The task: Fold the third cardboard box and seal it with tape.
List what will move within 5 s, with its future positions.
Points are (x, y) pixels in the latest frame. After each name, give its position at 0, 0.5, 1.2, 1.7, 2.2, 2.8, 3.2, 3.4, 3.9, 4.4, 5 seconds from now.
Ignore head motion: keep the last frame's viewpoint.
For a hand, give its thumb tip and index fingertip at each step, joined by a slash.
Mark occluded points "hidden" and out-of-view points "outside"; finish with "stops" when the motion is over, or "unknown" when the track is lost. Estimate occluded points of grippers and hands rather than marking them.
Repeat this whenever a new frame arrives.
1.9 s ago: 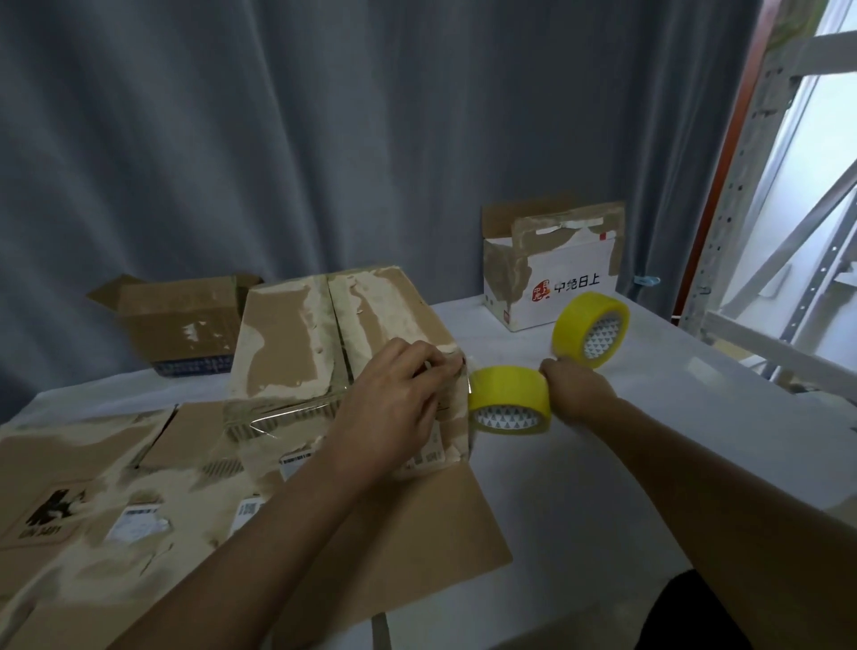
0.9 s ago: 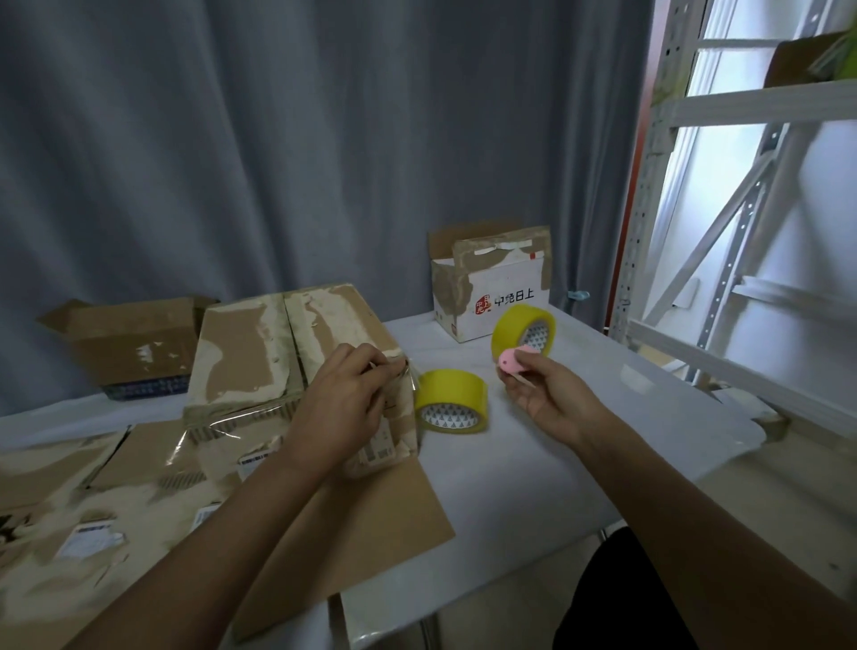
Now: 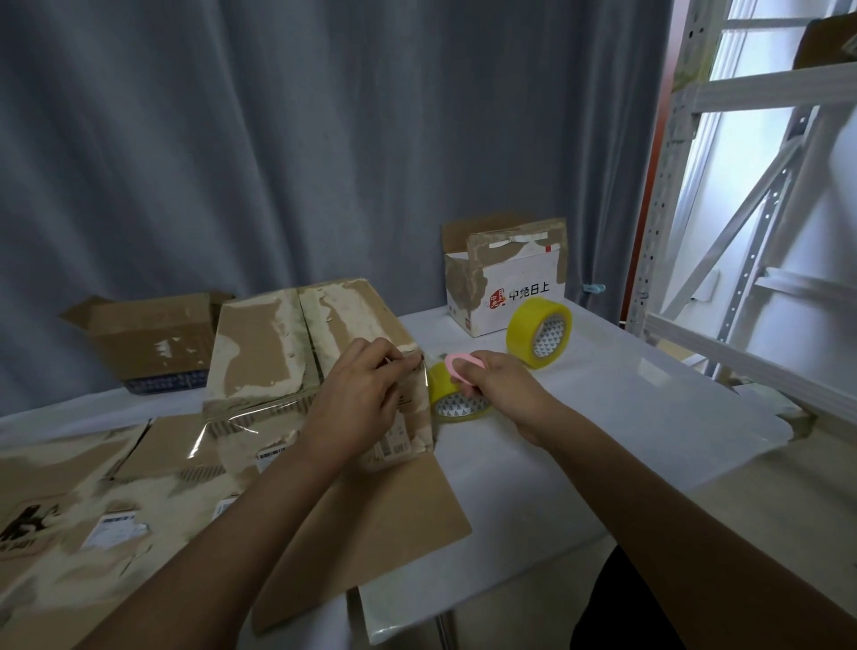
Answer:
yellow tape roll: (455, 394) (455, 394) (476, 451) (476, 445) (486, 437) (532, 425) (515, 407) (538, 386) (550, 387) (564, 381) (564, 381)
small pink cutter: (463, 367) (449, 369) (458, 372) (478, 415) (490, 418) (542, 393) (564, 368) (597, 345) (577, 322) (536, 347) (493, 443)
left hand: (388, 383)/(415, 355) (392, 377)/(415, 356) (389, 384)/(414, 355) (431, 469)/(450, 463) (468, 462)/(461, 459) (501, 428)/(500, 431) (474, 415)/(486, 428) (501, 416)/(512, 426) (510, 420)/(490, 416) (469, 435)/(485, 446) (351, 397)/(370, 378)
right hand: (455, 358)/(453, 380) (442, 364)/(455, 381) (456, 396)/(445, 405) (502, 468)/(474, 448) (500, 461)/(487, 442) (523, 421)/(520, 413) (514, 396)/(524, 366) (552, 362)/(559, 340) (531, 382)/(547, 345) (529, 365)/(515, 376) (448, 330)/(429, 363)

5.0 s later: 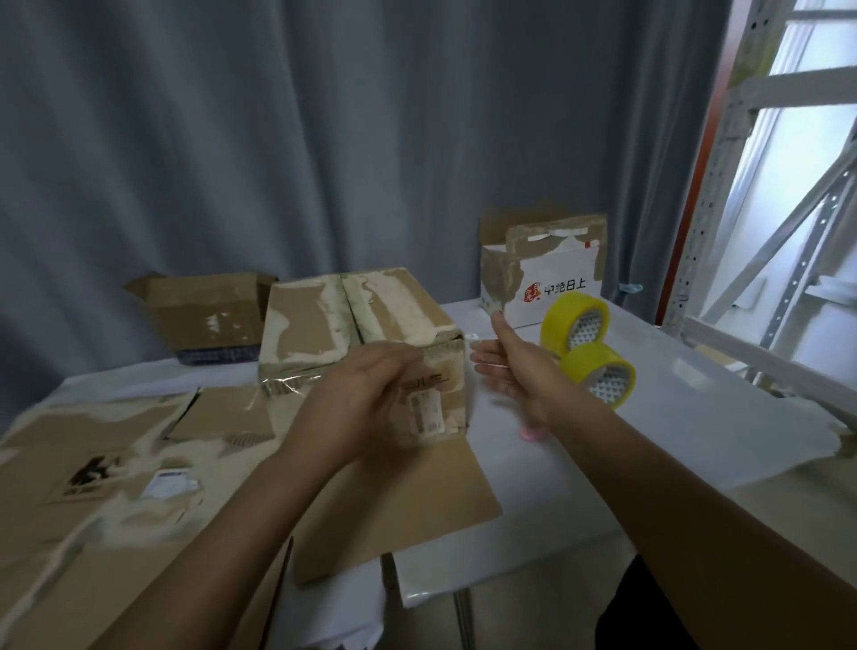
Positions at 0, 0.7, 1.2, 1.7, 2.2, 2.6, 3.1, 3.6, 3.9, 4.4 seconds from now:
left hand: (398, 375)/(415, 358) (389, 384)/(410, 349) (387, 384)/(407, 350) (388, 380)/(408, 351) (390, 386)/(410, 354) (388, 383)/(408, 351) (331, 375)/(347, 359) (244, 372)/(239, 356) (235, 379)/(252, 390) (261, 387)/(250, 391)
right hand: (490, 318)/(468, 349) (475, 335)/(475, 346) (464, 338)/(461, 350) (441, 348)/(445, 338) (455, 341)/(444, 343) (449, 371)/(447, 342) (411, 355)/(414, 349) (345, 370)/(353, 363) stops

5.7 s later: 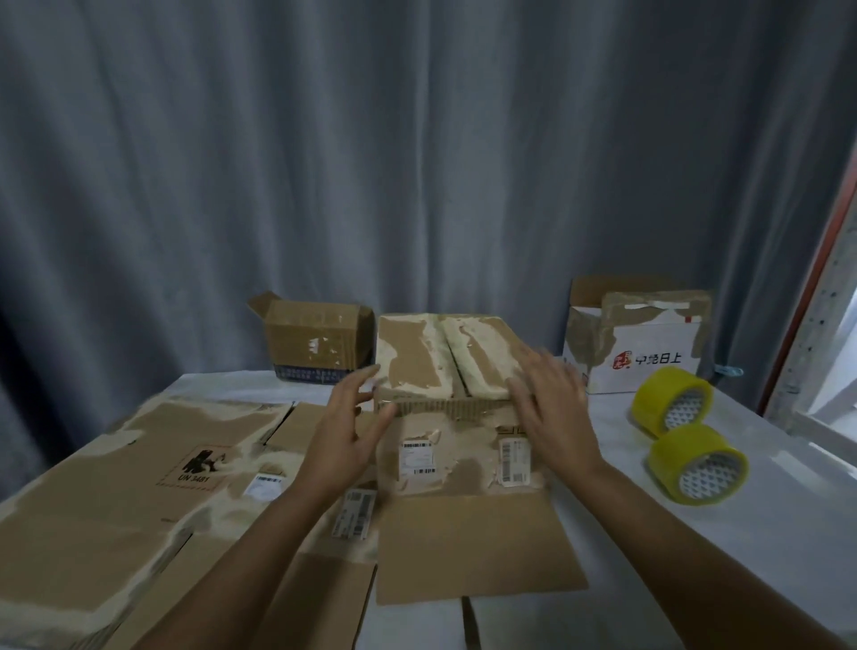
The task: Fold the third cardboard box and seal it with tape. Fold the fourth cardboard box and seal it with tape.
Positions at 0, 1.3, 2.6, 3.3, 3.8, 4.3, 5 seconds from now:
brown cardboard box: (458, 406) (485, 397) (500, 320) (474, 350) stops
brown cardboard box: (174, 509) (174, 509) (174, 509) (174, 509) (174, 509) (232, 523) (265, 435)
left hand: (394, 403)/(383, 367) (529, 371)/(539, 318) (431, 371)/(398, 302) (406, 378)/(406, 364) (365, 416)/(372, 404) (222, 507)/(228, 503) (225, 471)/(219, 426)
right hand: (509, 376)/(510, 348) (599, 362)/(587, 370) (601, 356)/(612, 338) (537, 392)/(534, 389) (443, 414)/(441, 406) (383, 458)/(374, 462) (412, 413)/(403, 383)

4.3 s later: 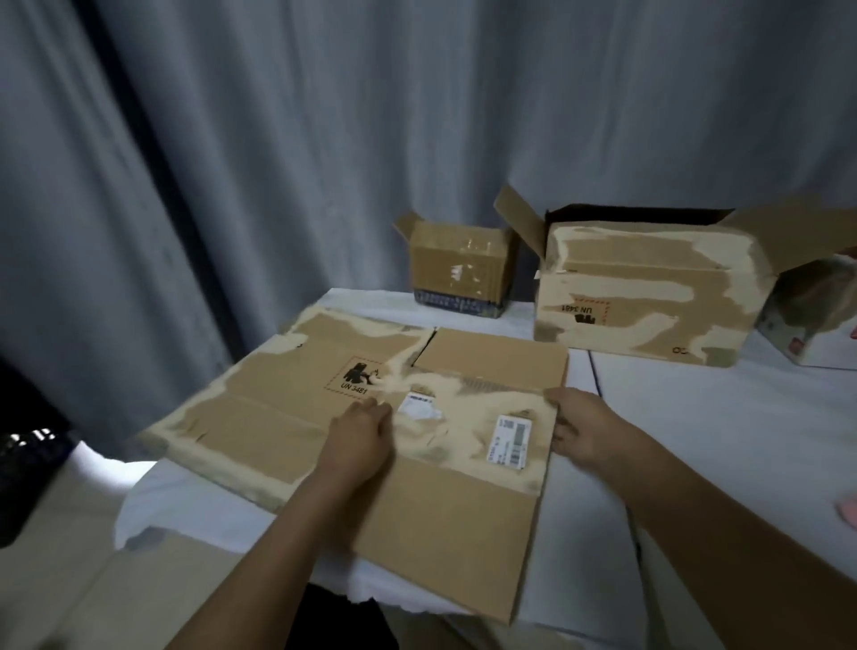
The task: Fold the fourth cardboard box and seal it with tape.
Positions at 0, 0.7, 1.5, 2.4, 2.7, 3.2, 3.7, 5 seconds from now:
brown cardboard box: (382, 429) (418, 359) (584, 326) (540, 189) (569, 272) (568, 302) (619, 289) (796, 101)
left hand: (384, 416)/(387, 413) (397, 388)/(389, 343) (564, 453)/(543, 344) (511, 102)/(494, 114) (443, 165)/(471, 181) (475, 192)/(493, 208) (532, 190)/(532, 189) (591, 47)/outside
right hand: (540, 399)/(530, 401) (597, 360)/(588, 324) (852, 347)/(838, 306) (749, 200)/(717, 194) (534, 302)/(572, 214) (573, 361)/(594, 301) (709, 298)/(671, 284) outside

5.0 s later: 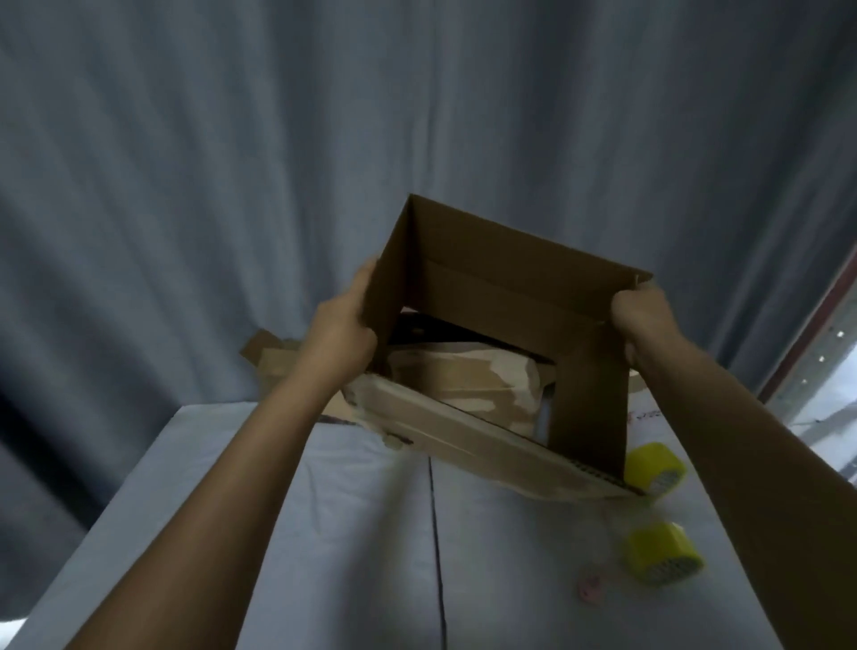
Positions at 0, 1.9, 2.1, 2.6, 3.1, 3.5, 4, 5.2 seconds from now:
brown cardboard box: (498, 355) (416, 433) (409, 450) (418, 473) (425, 495) (426, 514) (420, 485) (426, 516)
left hand: (354, 324)/(378, 247) (311, 398)/(307, 371) (334, 427)/(316, 414) (317, 469)/(311, 423) (328, 469)/(325, 430) (397, 522)/(390, 542) (366, 618)/(366, 601) (403, 528)/(412, 491)
right hand: (626, 305)/(609, 288) (519, 393)/(511, 404) (506, 441)/(511, 459) (470, 493)/(472, 470) (483, 553)/(483, 547) (471, 621)/(476, 561) (522, 386)/(538, 374) (494, 536)/(515, 485)

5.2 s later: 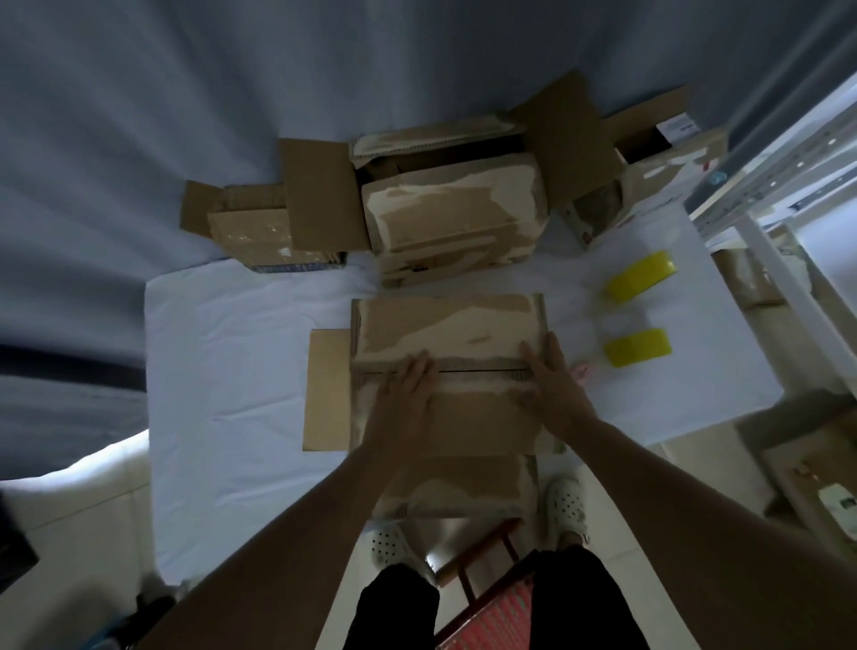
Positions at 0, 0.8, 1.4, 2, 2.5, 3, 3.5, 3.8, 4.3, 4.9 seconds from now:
yellow tape roll: (637, 347) (658, 338) (650, 342) (676, 353) (542, 372) (469, 374) (444, 370) (420, 363) (379, 357) (376, 361)
left hand: (434, 397)/(433, 360) (480, 386)/(462, 361) (480, 385)/(462, 359) (483, 384)/(465, 358) (461, 395)/(463, 372) (421, 349)/(426, 350) (393, 362)/(395, 366) (358, 356)/(360, 364) (293, 375)/(301, 375) (319, 378)/(318, 388)
right hand: (514, 391)/(528, 340) (601, 345)/(600, 336) (614, 349)/(613, 344) (653, 342)/(648, 350) (514, 350)/(508, 355) (452, 355)/(450, 360) (424, 363)/(447, 353) (419, 357)/(432, 355) (383, 350)/(401, 353) (368, 350)/(391, 356)

